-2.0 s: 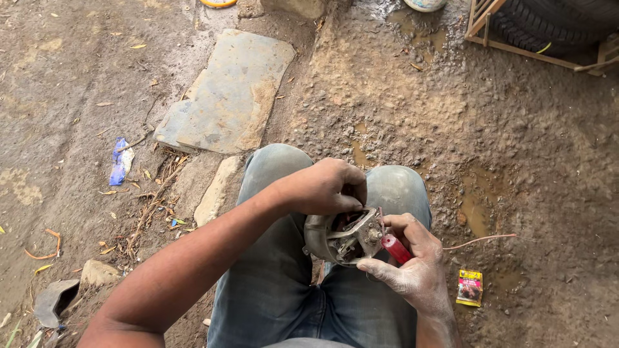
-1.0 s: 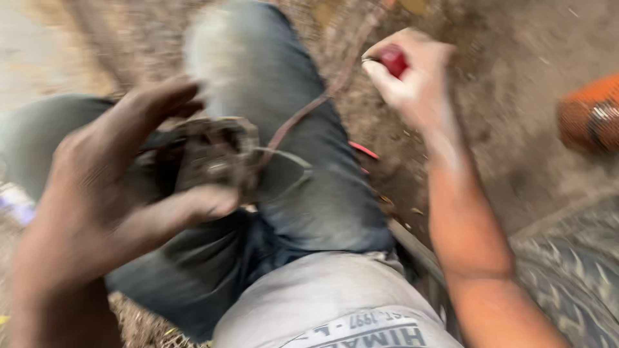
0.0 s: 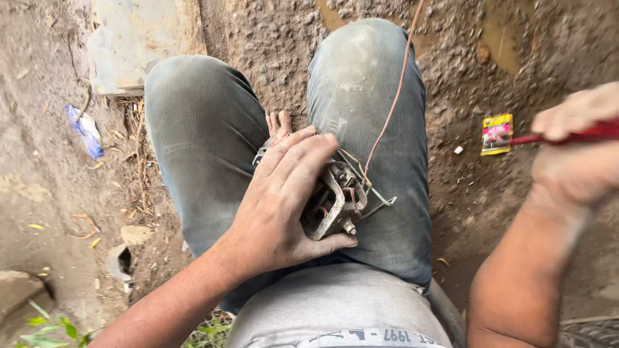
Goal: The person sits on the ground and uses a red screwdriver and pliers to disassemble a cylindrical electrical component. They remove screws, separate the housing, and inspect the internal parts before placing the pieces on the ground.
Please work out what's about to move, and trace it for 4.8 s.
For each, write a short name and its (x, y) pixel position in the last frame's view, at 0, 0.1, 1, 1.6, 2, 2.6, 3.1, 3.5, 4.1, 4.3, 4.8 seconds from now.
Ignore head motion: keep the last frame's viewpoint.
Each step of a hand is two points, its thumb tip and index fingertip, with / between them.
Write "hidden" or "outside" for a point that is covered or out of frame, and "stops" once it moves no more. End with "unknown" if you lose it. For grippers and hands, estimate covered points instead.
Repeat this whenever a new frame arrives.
cylindrical metal electric motor with wires: (327, 195) (322, 194) (334, 188) (333, 189) (334, 189) (331, 187) (346, 185) (341, 185) (289, 183) stops
red screwdriver: (571, 134) (543, 138) (498, 225) (502, 209) (507, 198) (458, 227) (414, 200) (460, 116) (467, 238) (452, 237) (436, 238)
left hand: (354, 246)/(334, 142) (348, 244)/(329, 149) (368, 235)/(340, 134) (365, 234)/(347, 149) (365, 234)/(350, 151) (364, 232)/(337, 128) (364, 230)/(349, 157) (361, 229)/(342, 156) (423, 221)/(422, 199) (410, 222)/(421, 208) (407, 213)/(404, 200)
right hand: outside/(572, 128) outside/(599, 150) outside/(534, 247) outside/(540, 228) outside/(554, 214) outside/(503, 265) (547, 265)/(482, 261) (530, 111)/(522, 124) (617, 293)/(542, 259) (618, 302)/(525, 280) (613, 314)/(509, 294)

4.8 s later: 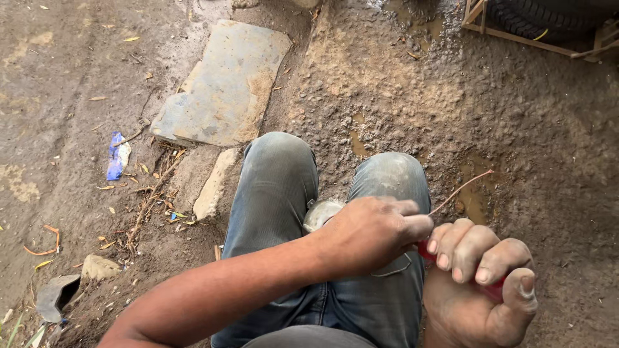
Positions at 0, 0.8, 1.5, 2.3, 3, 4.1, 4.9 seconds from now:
cylindrical metal electric motor with wires: (327, 217) (327, 217) (327, 217) (346, 237) (346, 237) (349, 238) (331, 238)
red screwdriver: (435, 255) (439, 253) (452, 259) (450, 266) (456, 269) (462, 267) (511, 281)
left hand: (415, 245)/(412, 238) (412, 250)/(415, 237) (389, 243)/(400, 226) (368, 219)/(374, 218) (369, 220)/(378, 218) (367, 214)/(380, 215) (363, 229)/(365, 223)
right hand: (531, 280)/(480, 285) (537, 282)/(481, 275) (533, 286)/(476, 266) (461, 280)/(480, 263) (466, 285)/(487, 265) (470, 285)/(506, 273) (544, 302)/(529, 286)

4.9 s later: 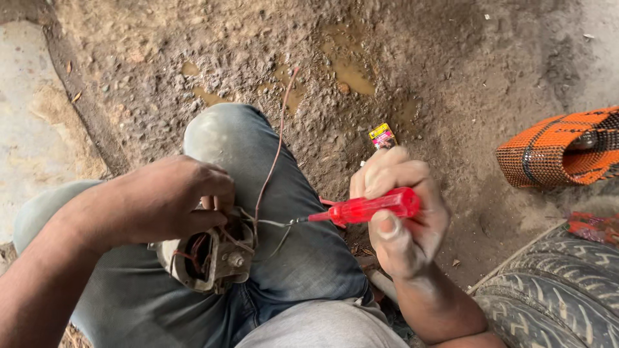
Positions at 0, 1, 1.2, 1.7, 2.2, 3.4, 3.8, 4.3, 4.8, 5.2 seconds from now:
cylindrical metal electric motor with wires: (208, 253) (221, 250) (216, 254) (225, 250) (226, 255) (85, 131) (95, 151) (79, 138) (87, 140) (88, 144)
red screwdriver: (360, 210) (270, 273) (255, 270) (359, 202) hidden hidden hidden hidden hidden hidden
red-handled pliers: (331, 205) hidden hidden hidden (333, 191) (373, 37) (194, 107) (197, 110) (198, 113) (202, 117)
left hand: (229, 223)/(229, 213) (213, 273)/(199, 209) (216, 275)/(196, 214) (212, 266)/(196, 216) (231, 278)/(212, 209) (145, 173)/(41, 86) (143, 173)/(36, 116) (131, 157)/(14, 104) (132, 155)/(22, 105) (133, 159)/(28, 107)
right hand: (392, 221)/(383, 195) (246, 301)/(235, 241) (231, 291)/(214, 240) (321, 193)/(317, 182) (326, 183)/(332, 175) (345, 84)/(355, 42) (197, 142)/(186, 116) (202, 140)/(188, 116) (206, 139)/(197, 113) (210, 145)/(198, 125)

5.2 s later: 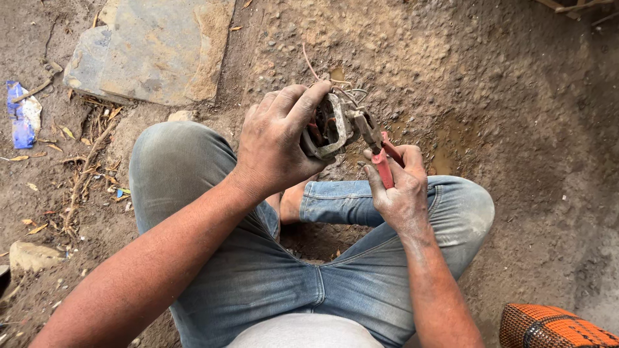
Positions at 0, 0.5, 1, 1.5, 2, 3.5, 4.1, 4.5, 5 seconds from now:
cylindrical metal electric motor with wires: (327, 126) (331, 164) (334, 165) (328, 216) (333, 157) (333, 152) stops
red-handled pliers: (377, 147) (386, 167) (385, 163) (383, 180) (390, 149) hidden hidden hidden hidden
left hand: (334, 151)/(326, 80) (322, 212)/(346, 118) (335, 212)/(347, 119) (313, 255)/(365, 177) (340, 204)/(337, 113) (327, 184)/(328, 113) (326, 193)/(324, 118) stops
right hand: (366, 170)/(370, 150) (385, 177)/(379, 165) (384, 173)/(382, 153) (370, 177)/(367, 163) (375, 168)/(374, 153) (354, 133)/(357, 143) (354, 138)/(347, 130) (353, 139)/(350, 126) (350, 136)/(347, 132)

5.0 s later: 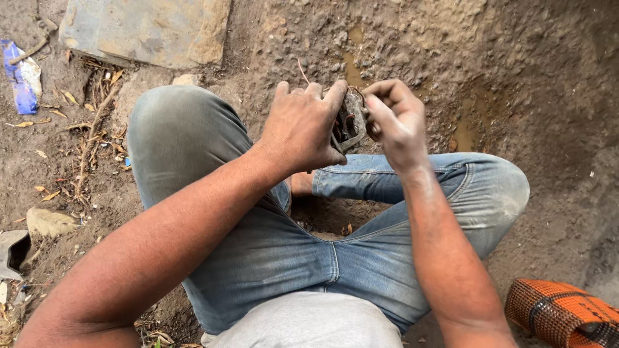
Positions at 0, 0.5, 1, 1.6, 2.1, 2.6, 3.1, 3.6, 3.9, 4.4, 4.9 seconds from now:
cylindrical metal electric motor with wires: (348, 120) (345, 119) (344, 122) (327, 122) (284, 124) (297, 127) (445, 226) (445, 226) (435, 223) (432, 221) (429, 222)
red screwdriver: hidden hidden hidden hidden (404, 236) (402, 236) (453, 236) outside outside (582, 295) (578, 291)
left hand: (341, 165)/(340, 81) (339, 164)/(337, 80) (337, 166)/(336, 79) (335, 152)/(331, 105) (287, 156)/(283, 121) (291, 166)/(291, 116) (406, 260)/(472, 198) (414, 263)/(479, 192) (406, 258)/(470, 184) (400, 255)/(466, 182) (398, 256)/(464, 185)
right hand: (373, 103)/(369, 97) (373, 105)/(366, 98) (370, 105)/(363, 99) (387, 82)/(390, 77) (435, 241)/(435, 248) (384, 239)/(399, 239) (431, 232)/(423, 230) outside outside outside outside

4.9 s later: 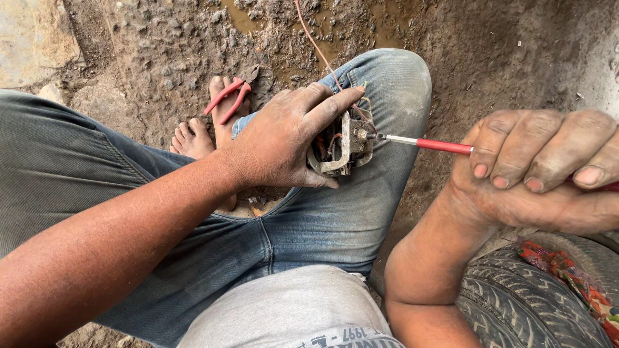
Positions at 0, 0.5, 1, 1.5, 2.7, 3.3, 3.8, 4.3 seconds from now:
red screwdriver: (493, 155) (497, 136) (493, 138) (497, 130) (498, 127) (495, 135) (496, 126) (515, 123)
right hand: outside/(576, 175) outside/(588, 150) outside/(597, 128) outside outside/(607, 109) outside outside/(606, 108) outside/(585, 102)

